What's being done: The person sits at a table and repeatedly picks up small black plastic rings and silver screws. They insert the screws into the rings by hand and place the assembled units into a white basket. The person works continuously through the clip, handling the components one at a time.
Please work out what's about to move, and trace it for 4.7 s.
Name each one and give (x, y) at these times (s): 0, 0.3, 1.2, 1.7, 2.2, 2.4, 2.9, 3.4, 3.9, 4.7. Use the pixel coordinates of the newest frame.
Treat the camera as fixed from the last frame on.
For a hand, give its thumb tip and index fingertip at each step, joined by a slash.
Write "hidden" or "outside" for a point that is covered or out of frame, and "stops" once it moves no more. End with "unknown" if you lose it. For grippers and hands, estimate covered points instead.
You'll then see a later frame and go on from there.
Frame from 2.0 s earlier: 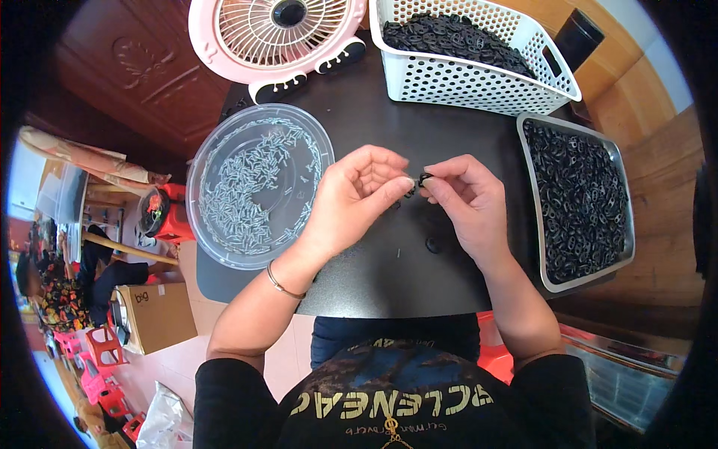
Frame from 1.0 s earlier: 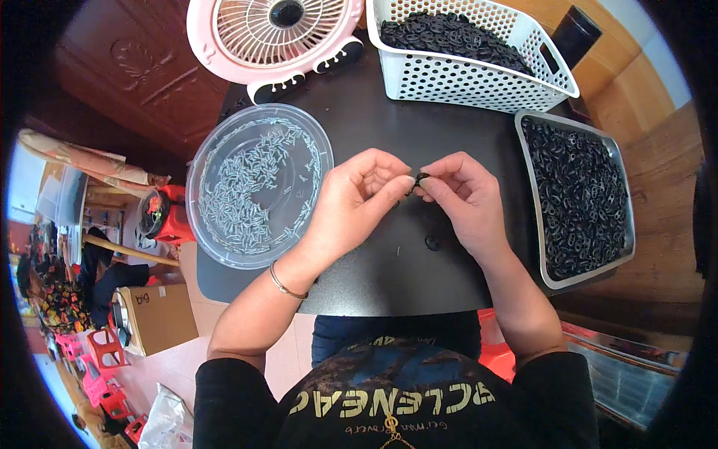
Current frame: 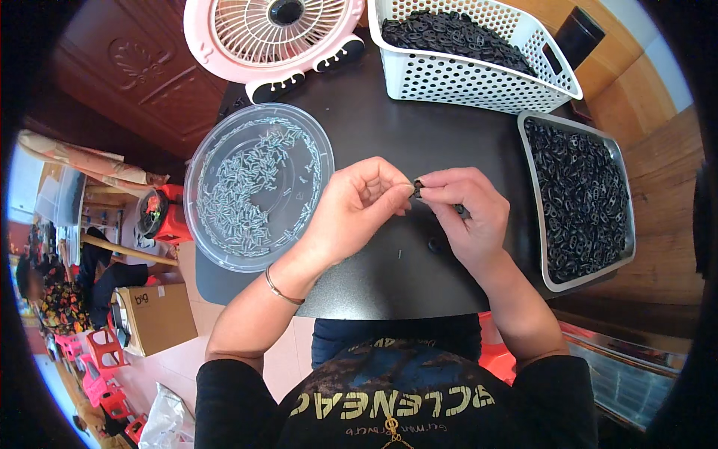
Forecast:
small black plastic insert: (417, 189) (417, 189) (412, 192) (413, 192) (423, 183) (468, 154) (456, 154) (437, 163) (423, 184) (426, 174)
black oval plastic ring: (435, 245) (435, 245) (435, 245) (435, 245) (435, 245) (435, 245) (424, 219) (409, 187) (395, 172) (400, 171)
small silver spring: (411, 185) hidden hidden hidden (415, 184) (459, 150) (447, 149) hidden hidden (414, 176)
left hand: (408, 187)/(406, 192) (408, 182)/(407, 192) (403, 179)/(403, 196) (407, 186)/(403, 205) (408, 190)/(406, 193) (426, 220)/(435, 199) (431, 253)/(441, 236) (404, 190)/(408, 181) (384, 164)/(387, 153) (394, 178)/(395, 165)
right hand: (426, 195)/(430, 191) (428, 198)/(430, 193) (425, 204)/(427, 200) (426, 205)/(427, 202) (436, 185)/(437, 173) (467, 158)/(464, 144) (457, 157)/(458, 142) (439, 165)/(432, 152) (422, 189)/(416, 172) (429, 180)/(422, 159)

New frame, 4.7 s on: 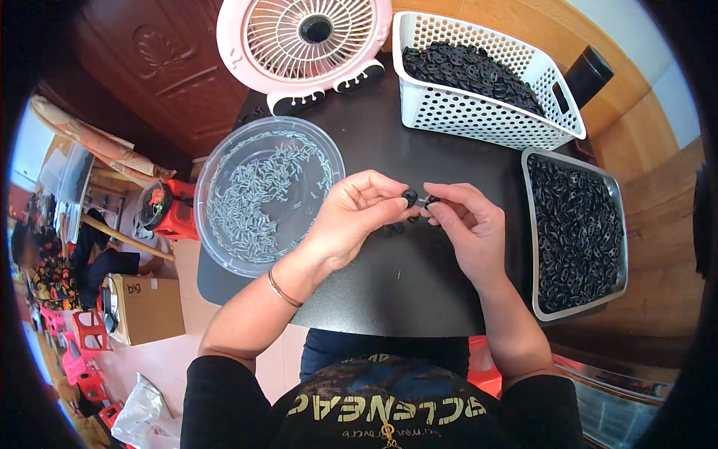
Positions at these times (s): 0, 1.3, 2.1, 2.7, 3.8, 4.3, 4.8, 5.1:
small black plastic insert: (432, 202) (426, 206) (426, 208) (419, 217) hidden hidden hidden hidden
black oval plastic ring: (408, 198) (417, 202) (418, 205) (417, 214) (522, 108) hidden hidden hidden
right hand: (434, 208)/(430, 188) (428, 212)/(433, 203) (429, 215)/(433, 206) (410, 231)/(415, 198) (501, 120)/(512, 96) (599, 67)/(597, 64) (581, 123)/(583, 123) (566, 122)/(568, 120)

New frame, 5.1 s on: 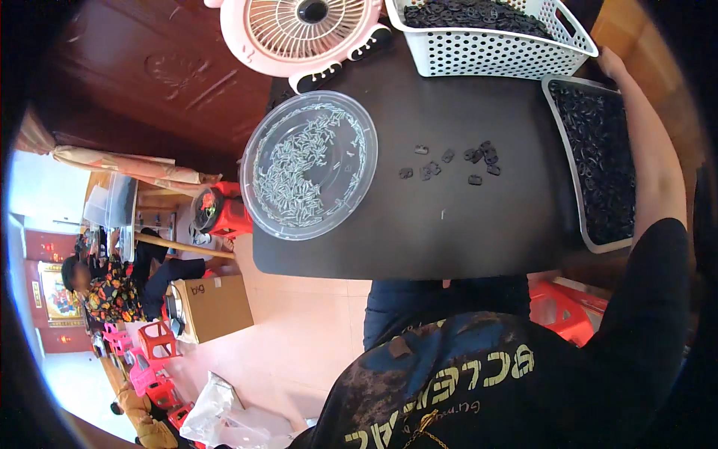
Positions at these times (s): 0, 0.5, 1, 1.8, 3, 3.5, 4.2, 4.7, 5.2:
left hand: (220, 263)/(190, 227) (325, 232)/(311, 198) (349, 231)/(339, 198) (364, 242)/(359, 214) (412, 258)/(413, 235) (449, 289)/(455, 268) (348, 236)/(357, 196) (350, 154)/(353, 146) (337, 140)/(338, 138)
right hand: (595, 55)/(597, 53) (603, 57)/(607, 53) (627, 62)/(629, 55) (655, 67)/(648, 42) (504, 194)/(496, 183) (500, 199)/(495, 188) (506, 213)/(505, 199) (507, 201)/(504, 191) (486, 141)/(477, 128)

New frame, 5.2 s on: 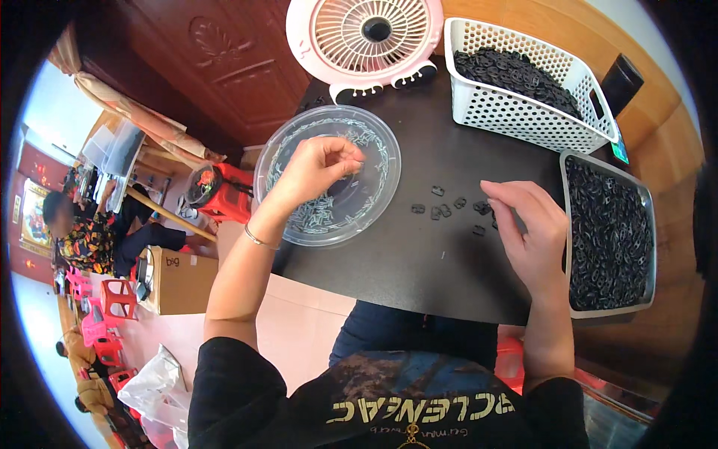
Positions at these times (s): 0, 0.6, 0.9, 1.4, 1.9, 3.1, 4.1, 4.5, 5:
small silver spring: hidden hidden hidden (354, 166) (472, 183) (464, 193) (468, 195) (468, 196) hidden
small black plastic insert: hidden hidden hidden hidden (495, 201) (488, 192) (476, 196) stops
left hand: (356, 163)/(356, 160) (346, 187)/(347, 179) (349, 185)/(347, 181) (346, 167)/(345, 167) (467, 181)/(460, 178) (457, 186)/(459, 174) (460, 193)/(459, 177) (459, 194)/(458, 178) (463, 199)/(463, 180)
right hand: (498, 200)/(495, 187) (492, 197)/(487, 186) (493, 197)/(488, 187) (496, 195)/(492, 186) (504, 208)/(505, 198) (492, 198)/(492, 177) (481, 201)/(486, 184) (480, 201)/(486, 185) (479, 202)/(487, 191)

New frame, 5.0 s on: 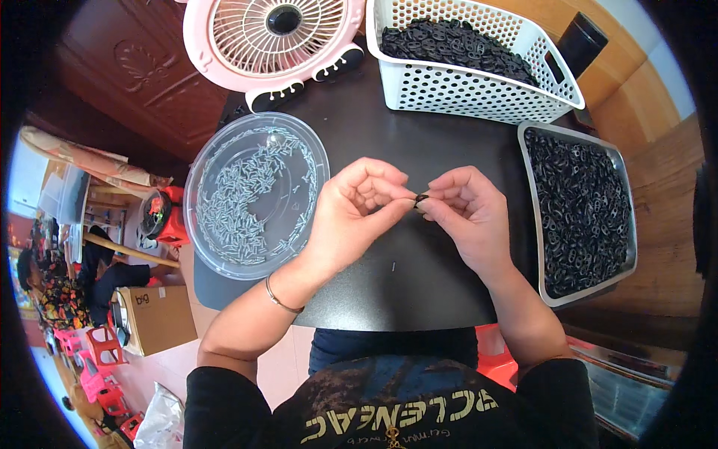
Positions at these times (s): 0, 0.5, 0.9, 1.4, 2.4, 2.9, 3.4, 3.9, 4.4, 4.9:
small black plastic insert: (421, 199) (421, 194) (418, 197) (411, 198) (397, 195) (402, 195) (400, 191) (393, 181) stops
handful of black plastic rings: hidden hidden hidden hidden (597, 176) (590, 183) (604, 163) (423, 181) (444, 203) (444, 203)
left hand: (405, 202)/(402, 180) (406, 190)/(407, 197) (406, 199)/(406, 198) (404, 200)/(402, 197) (392, 189)/(390, 192) (397, 189)/(392, 193) (395, 186)/(392, 189) (389, 175)/(386, 179) stops
right hand: (426, 201)/(435, 187) (428, 198)/(435, 185) (425, 201)/(431, 188) (424, 206)/(428, 186) (588, 180)/(596, 162) (581, 187)/(585, 173) (593, 163)/(595, 151) (424, 188)/(415, 171) (450, 196)/(443, 162) (559, 169)/(567, 146)

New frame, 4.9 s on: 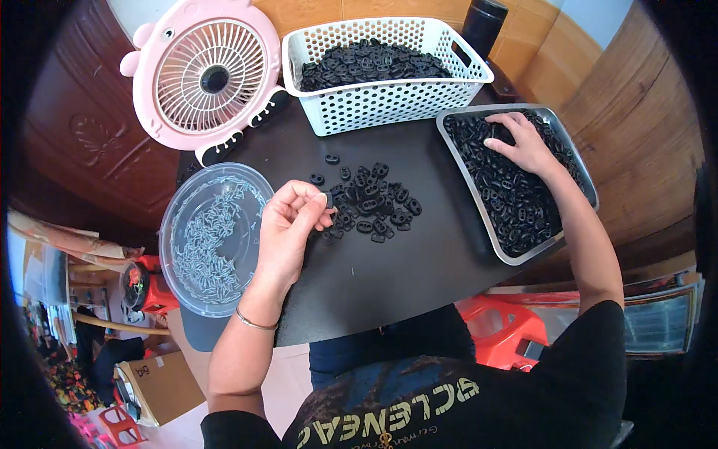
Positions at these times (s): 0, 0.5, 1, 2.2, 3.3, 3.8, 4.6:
handful of black plastic rings: (499, 132) (500, 138) (466, 126) (363, 187) hidden hidden hidden
handful of black plastic rings: hidden hidden hidden hidden (482, 180) (408, 152) (392, 174)
right hand: (490, 144)/(492, 120) (490, 139)/(491, 131) (451, 129)/(452, 123) (504, 146)/(499, 136) (483, 187)/(476, 172) (413, 159)/(406, 149) (460, 131)/(456, 122)

